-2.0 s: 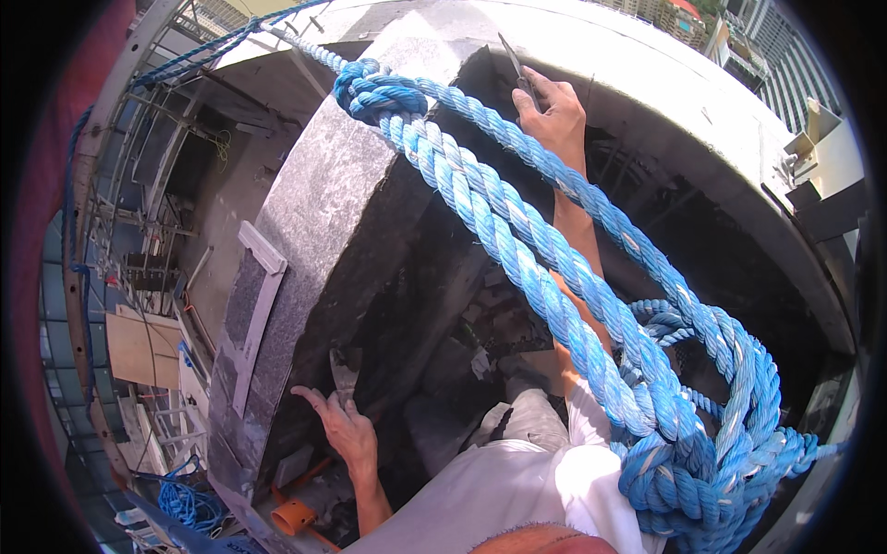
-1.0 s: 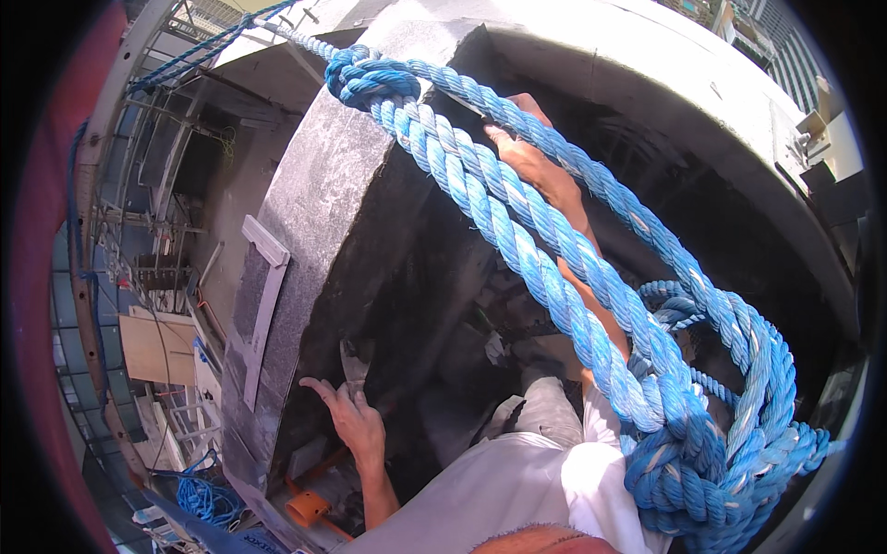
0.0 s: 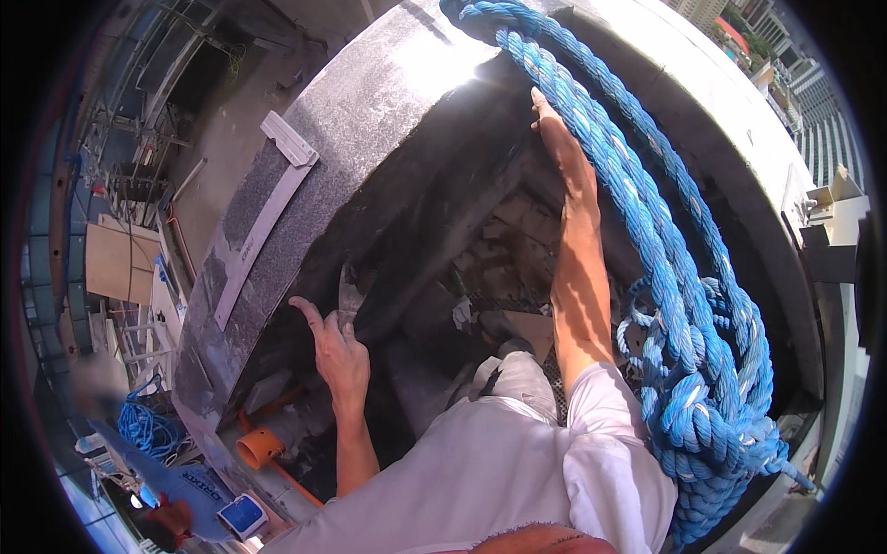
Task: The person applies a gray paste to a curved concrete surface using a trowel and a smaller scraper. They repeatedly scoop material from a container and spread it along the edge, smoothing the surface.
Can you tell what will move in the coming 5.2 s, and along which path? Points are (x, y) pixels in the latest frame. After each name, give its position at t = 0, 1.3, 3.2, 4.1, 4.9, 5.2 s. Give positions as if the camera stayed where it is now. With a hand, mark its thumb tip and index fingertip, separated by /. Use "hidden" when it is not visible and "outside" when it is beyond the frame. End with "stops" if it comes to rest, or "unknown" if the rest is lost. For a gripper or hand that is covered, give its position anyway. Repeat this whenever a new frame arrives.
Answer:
wide putty knife with wooden handle: (348, 310) (355, 302) (378, 279) (379, 271) (367, 287) (366, 292)
smaller scraper with dark handle: hidden (348, 266) hidden hidden (450, 224) (476, 143)
left hand: (346, 327)/(337, 314) (351, 317)/(346, 307) (369, 301)/(373, 295) (372, 292)/(380, 289) (361, 307)/(364, 302) (359, 309)/(357, 302)
right hand: (534, 90)/(541, 69) (355, 295)/(350, 265) (44, 215)/(59, 171) unknown

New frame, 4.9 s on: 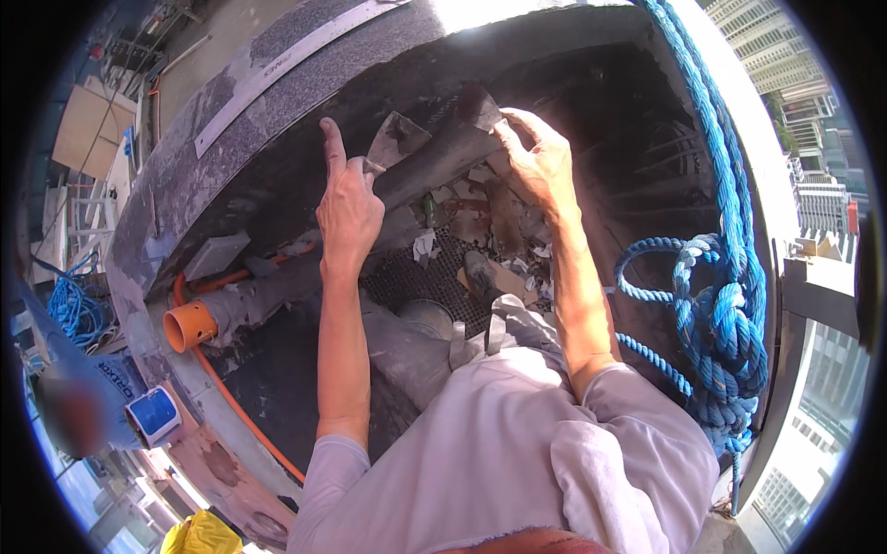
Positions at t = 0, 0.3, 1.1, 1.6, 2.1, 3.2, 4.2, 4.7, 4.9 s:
wide putty knife with wooden handle: (381, 157) (375, 163) (369, 168) stops
smaller scraper with dark handle: (493, 122) (547, 64) (548, 48) (550, 44) (567, 45) hidden hidden hidden (610, 45)
left hand: (367, 175)/(370, 172) (362, 177)/(361, 171) (363, 179)/(361, 173) (362, 179)/(360, 172) (360, 180)/(357, 169) (355, 179)/(353, 171) (356, 181)/(352, 170) (358, 181)/(355, 174) (358, 184)/(355, 177)
right hand: (500, 128)/(503, 109) (543, 74)/(545, 60) (550, 57)/(546, 46) (553, 52)/(550, 43) (572, 51)/(567, 41) (641, 55)/(655, 52) (641, 43)/(657, 41) (631, 29)/(646, 26) (602, 45)/(616, 37)

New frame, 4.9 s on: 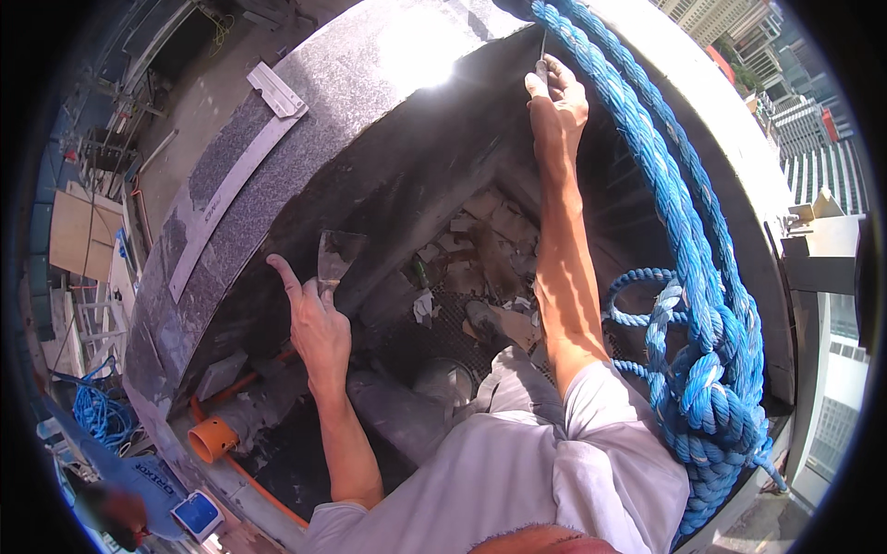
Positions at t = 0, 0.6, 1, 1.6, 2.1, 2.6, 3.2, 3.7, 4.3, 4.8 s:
wide putty knife with wooden handle: (328, 278) (333, 266) (339, 271) (347, 278) (304, 339) (246, 302) (256, 292) hidden hidden (252, 294)
smaller scraper with dark handle: (542, 68) (423, 159) (320, 252) (433, 239) (388, 257) (339, 214) (281, 162) (286, 162) (291, 149) (293, 138)
left hand: (325, 292)/(322, 285) (327, 290)/(325, 280) (330, 284)/(303, 252) (337, 299)/(347, 287) (303, 354)/(314, 339) (269, 269)/(268, 295) (255, 250)/(255, 285) stops
right hand: (532, 73)/(546, 56) (405, 184)/(421, 149) (318, 283)/(318, 239) (446, 265)/(429, 238) (406, 272)/(378, 254) (116, 144)/(118, 124) (277, 160)/(278, 142) (278, 162)/(286, 141) (285, 146)/(289, 129) (288, 136)/(289, 119)

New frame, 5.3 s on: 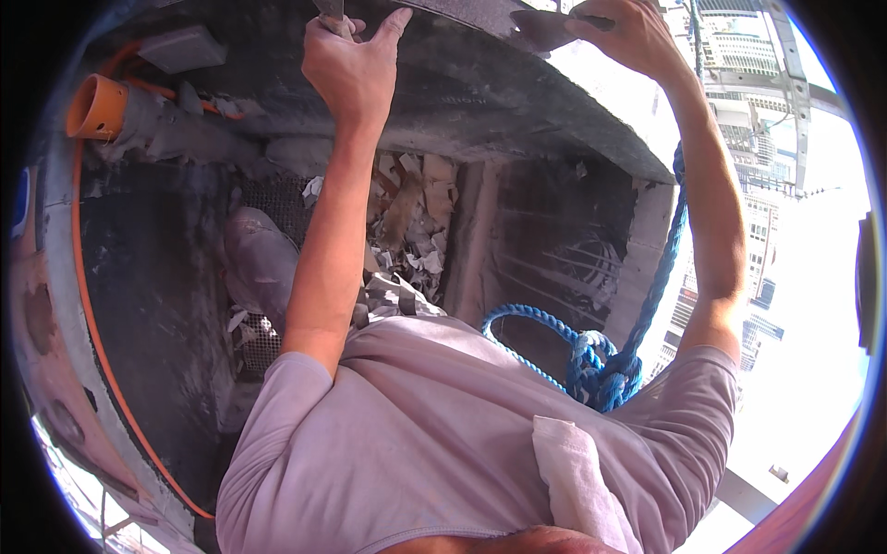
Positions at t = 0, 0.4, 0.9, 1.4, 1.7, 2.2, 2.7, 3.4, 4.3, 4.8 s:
wide putty knife with wooden handle: (333, 17) (413, 115) (393, 162) (371, 217) (371, 212) (371, 213) (390, 198) (402, 188) (377, 224) (374, 222)
smaller scraper with dark handle: (565, 26) (518, 65) (621, 58) (556, 48) (563, 53) (587, 55) (618, 50) (639, 78) (597, 82) (604, 85)
left hand: (394, 12)/(345, 26) (407, 142)/(395, 126) (387, 185)/(377, 155) (370, 236)/(358, 214) (371, 231)/(359, 212) (373, 230)/(361, 212) (391, 218)/(380, 194) (406, 208)/(402, 184) (378, 243)/(373, 223) (377, 239)/(371, 221)
right hand: (576, 24)/(582, 20) (527, 67)/(526, 58) (628, 56)/(632, 47) (563, 31)/(579, 31) (571, 36)/(586, 40) (593, 46)/(602, 46) (625, 46)/(631, 44) (648, 79)/(654, 80) (608, 67)/(622, 66) (619, 75)/(629, 72)

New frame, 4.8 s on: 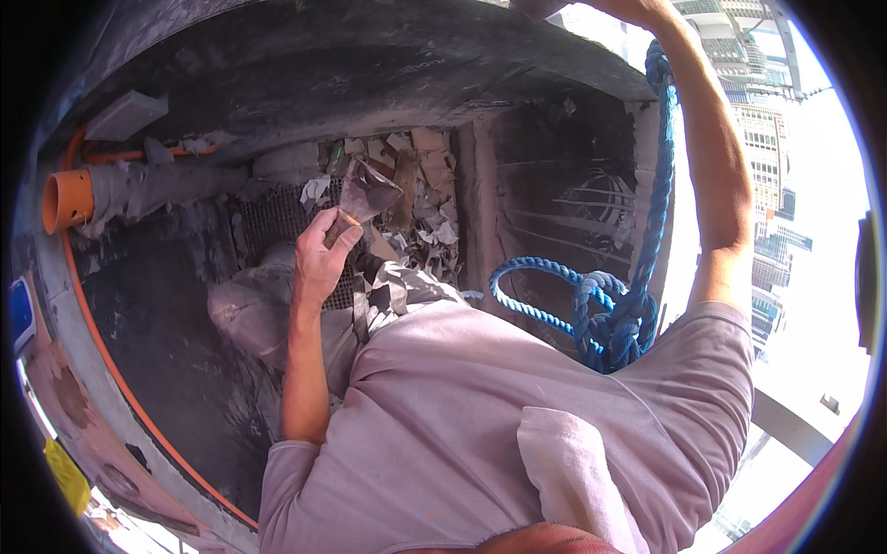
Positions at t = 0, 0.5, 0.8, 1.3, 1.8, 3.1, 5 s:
wide putty knife with wooden handle: (352, 212) (355, 208) (385, 164) (413, 139) (378, 205) (373, 186) hidden
smaller scraper with dark handle: (546, 6) (559, 5) outside (611, 8) (566, 11) (591, 11) (585, 163)
left hand: (358, 228)/(350, 211) (360, 225)/(352, 209) (388, 185)/(376, 164) (421, 159)/(416, 133) (382, 222)/(376, 211) (377, 207)/(370, 187) (732, 5)/(725, 23)
right hand: outside outside outside (617, 7)/(623, 7) (577, 7)/outside (598, 7)/outside (579, 162)/(576, 167)

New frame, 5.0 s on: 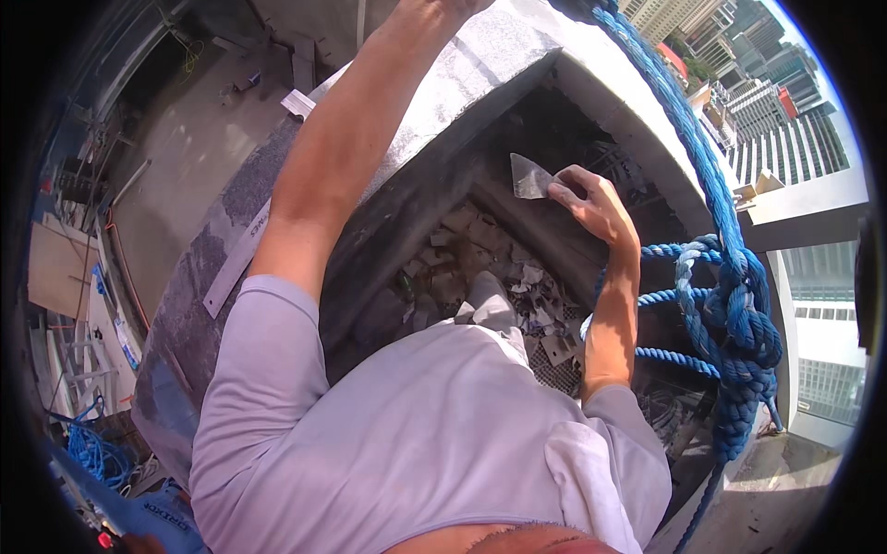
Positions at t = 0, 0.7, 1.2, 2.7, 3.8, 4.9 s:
wide putty knife with wooden handle: hidden outside (347, 173) (440, 274) (440, 276) (489, 161)
smaller scraper with dark handle: (546, 183) (548, 10) (478, 49) (457, 80) (463, 66) (488, 86)
left hand: outside outside (351, 174)/(375, 166) (454, 280)/(450, 288) (456, 283)/(447, 292) (489, 170)/(489, 177)
right hand: (541, 191)/(545, 189) (563, 15)/(545, 8) (482, 45)/(477, 32) (455, 71)/(456, 62) (460, 59)/(461, 48) (487, 77)/(487, 77)

